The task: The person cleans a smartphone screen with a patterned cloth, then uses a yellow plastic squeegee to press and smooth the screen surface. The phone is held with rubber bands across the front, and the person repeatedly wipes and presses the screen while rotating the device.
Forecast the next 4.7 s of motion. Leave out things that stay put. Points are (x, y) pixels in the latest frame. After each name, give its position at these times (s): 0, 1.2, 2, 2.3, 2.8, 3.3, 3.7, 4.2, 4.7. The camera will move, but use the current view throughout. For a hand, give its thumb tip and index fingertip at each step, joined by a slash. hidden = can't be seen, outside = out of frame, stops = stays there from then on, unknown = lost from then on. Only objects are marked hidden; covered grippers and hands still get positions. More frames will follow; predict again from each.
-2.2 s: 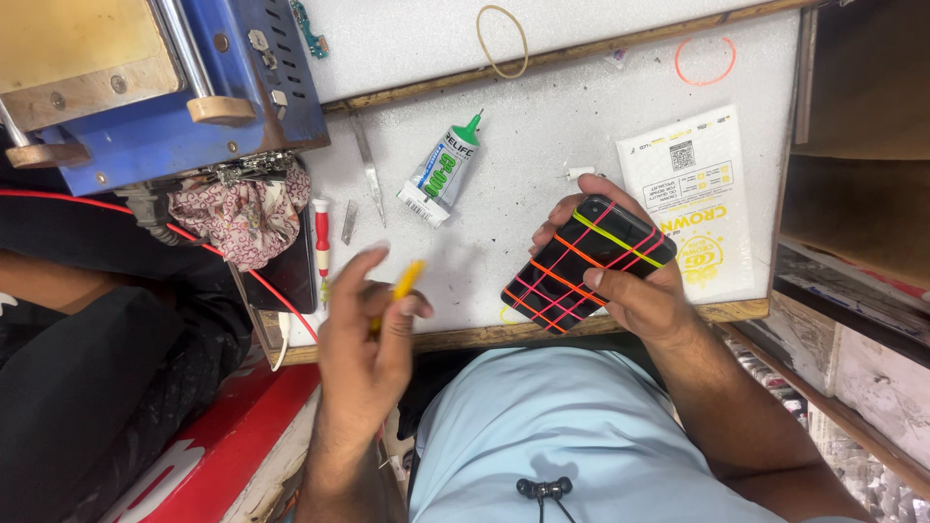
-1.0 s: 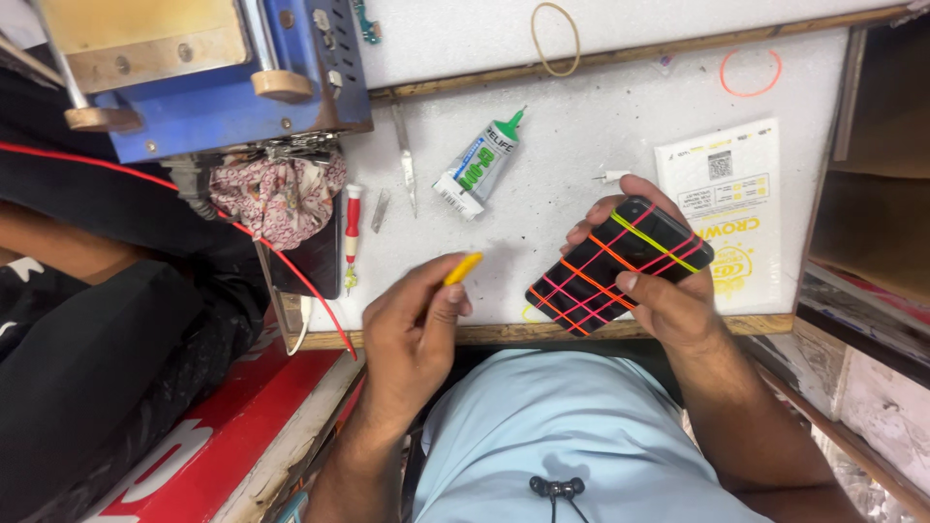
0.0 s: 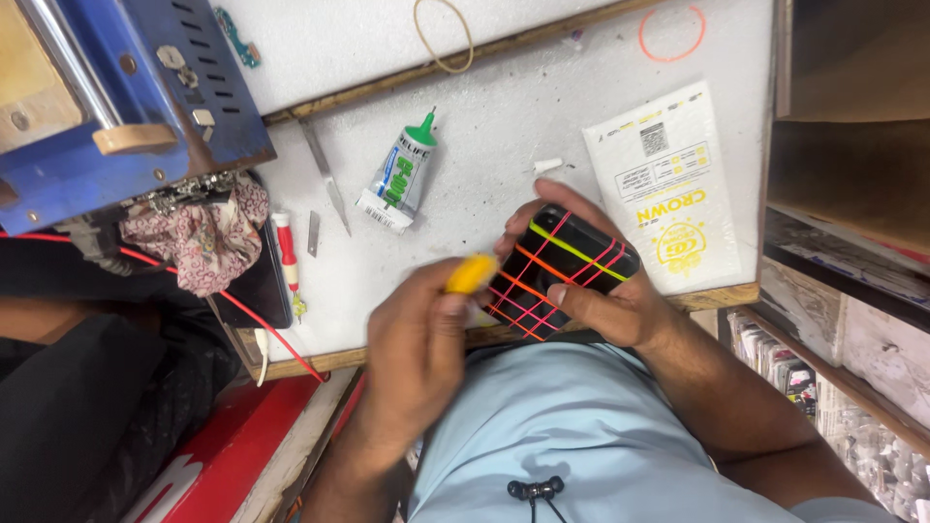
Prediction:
yellow plastic hand tool: (455, 289) (559, 246) (568, 243) (538, 242) (557, 251) (548, 245) (573, 262) (539, 258) (532, 262)
left hand: (461, 286)/(463, 251) (547, 282)/(580, 226) (541, 280)/(566, 233) (527, 279)/(537, 228) (533, 299)/(557, 246) (531, 292)/(552, 237) (531, 301)/(564, 249) (524, 289)/(544, 253) (519, 296)/(533, 253)

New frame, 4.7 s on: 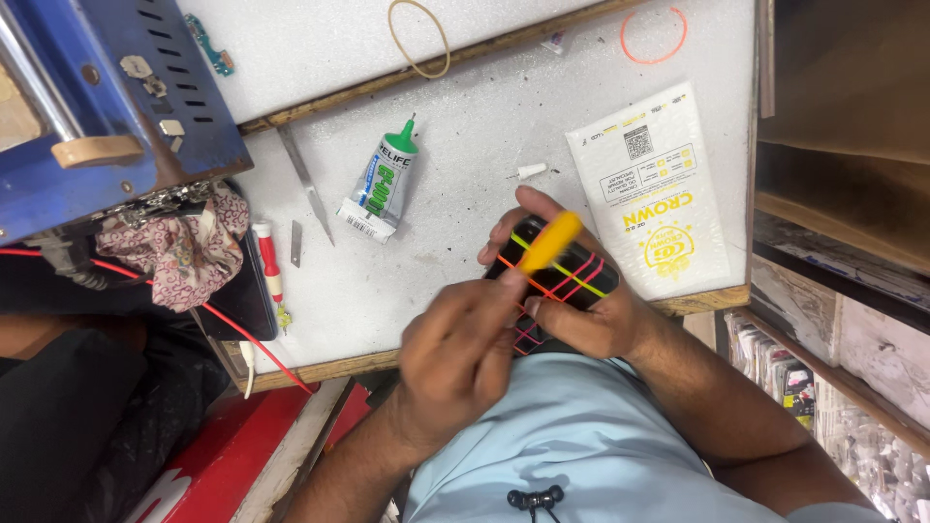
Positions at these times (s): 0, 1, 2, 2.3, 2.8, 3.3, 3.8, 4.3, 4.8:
yellow plastic hand tool: (517, 275) (533, 272) (531, 260) (535, 264) (534, 263) (532, 273) (529, 278) (548, 282) (545, 280)
left hand: (506, 308)/(517, 267) (520, 312)/(535, 265) (518, 299)/(531, 259) (521, 300)/(536, 262) (515, 303)/(528, 263) (519, 299)/(530, 262) (512, 319)/(527, 262) (513, 333)/(545, 275) (524, 328)/(548, 276)

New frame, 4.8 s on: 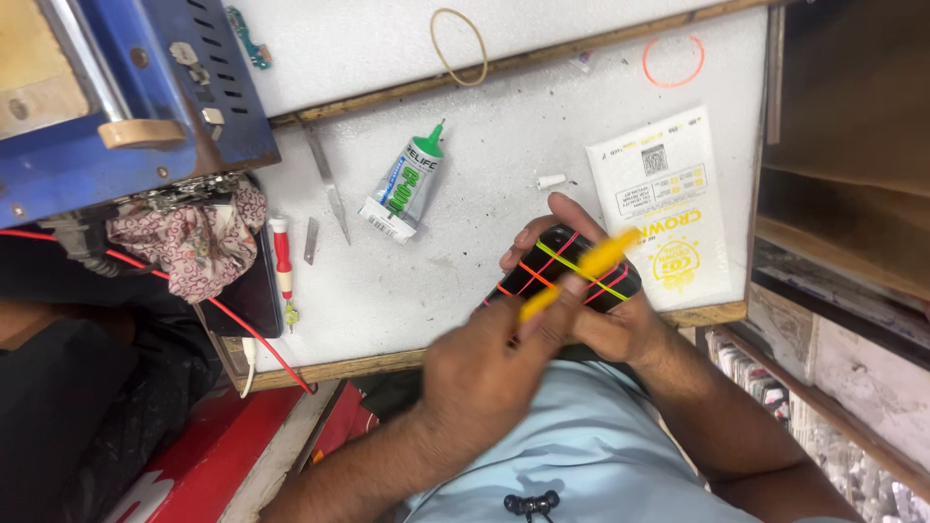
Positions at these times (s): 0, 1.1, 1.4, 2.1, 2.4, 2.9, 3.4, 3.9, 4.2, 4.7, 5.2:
yellow plastic hand tool: (567, 282) (503, 267) (532, 273) (543, 276) (537, 277) (540, 285) (533, 289) (563, 296) (543, 281) (563, 291) (557, 285)
left hand: (542, 329)/(573, 277) (491, 305)/(491, 255) (515, 312)/(522, 270) (520, 317)/(537, 267) (514, 321)/(536, 268) (508, 337)/(550, 277) (502, 340)/(538, 282) (516, 348)/(559, 288) (512, 337)/(551, 275) (521, 349)/(571, 283) (524, 343)/(564, 280)
right hand: (547, 310)/(560, 203) (556, 310)/(550, 213) (555, 312)/(550, 207) (552, 304)/(549, 196) (555, 298)/(550, 190) (547, 291)/(558, 180) (552, 297)/(555, 190) stops

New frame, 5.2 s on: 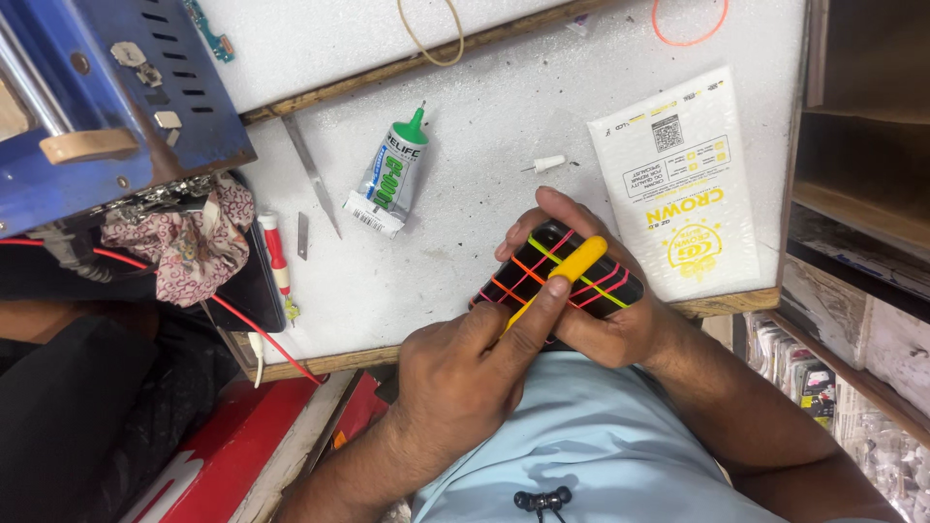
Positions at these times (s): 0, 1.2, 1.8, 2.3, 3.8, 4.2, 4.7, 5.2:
black smartphone wrapped in rubber bands: (554, 288) (547, 289) (538, 303) (540, 308) (630, 378) (549, 382) (567, 435) (573, 420)
yellow plastic hand tool: (549, 291) (551, 303) (556, 321) (554, 334) outside stops
left hand: (519, 349)/(554, 287) (519, 346)/(564, 284) (523, 364)/(566, 297) (522, 369)/(562, 307) (548, 410)/(566, 340) (487, 434)/(513, 397) (479, 446)/(511, 389) (485, 444)/(517, 369)
right hand: (550, 303)/(544, 194) (538, 305)/(548, 196) (538, 318)/(543, 207) (534, 323)/(539, 214) (660, 382)/(657, 257) (743, 416)/(685, 290) (719, 423)/(705, 388) (794, 432)/(731, 378)

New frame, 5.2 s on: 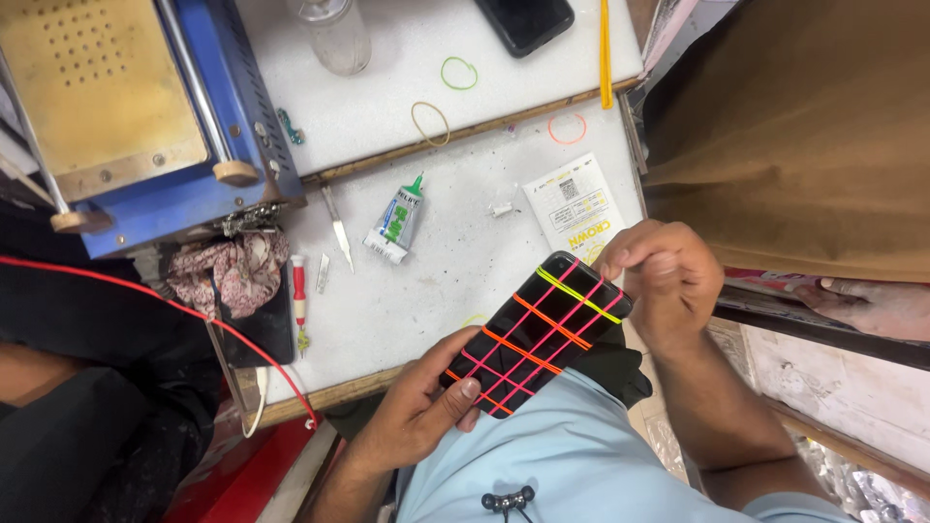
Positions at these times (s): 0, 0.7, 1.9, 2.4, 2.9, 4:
black smartphone wrapped in rubber bands: (536, 334) (546, 304) (530, 310) (522, 325) (518, 263) (474, 306)
left hand: (474, 383)/(490, 333) (490, 362)/(499, 314) (480, 356)/(473, 317) (474, 352)/(466, 311) (461, 329)/(437, 313) (476, 333)/(463, 309)
right hand: (653, 264)/(622, 268) (665, 247)/(616, 239) (563, 302)/(569, 237) (565, 308)/(563, 272) (576, 252)/(558, 225) (516, 329)/(509, 278)

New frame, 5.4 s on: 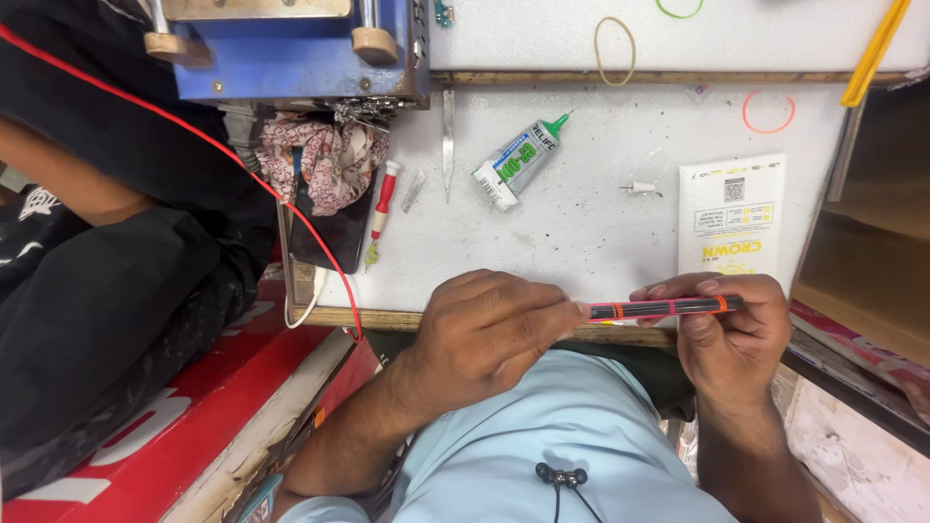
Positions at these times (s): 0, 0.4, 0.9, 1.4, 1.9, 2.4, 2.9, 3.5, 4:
black smartphone wrapped in rubber bands: (639, 308) (618, 313) (591, 328) (585, 326) (589, 316) (582, 295) (585, 274) (582, 304) (615, 269)
left hand: (561, 334)/(573, 311) (558, 338)/(565, 292) (500, 313)/(539, 305) (503, 325)/(550, 312) (529, 299)/(524, 279) (536, 279)/(526, 253) (521, 250)/(500, 208) (556, 280)/(557, 217) (594, 376)/(593, 323)
right hand: (697, 316)/(705, 291) (695, 310)/(697, 283) (672, 320)/(668, 293) (661, 313)/(657, 287) (652, 348)/(657, 319) (627, 369)/(676, 292) (693, 317)/(665, 260) (673, 321)/(579, 290) (699, 301)/(597, 255)

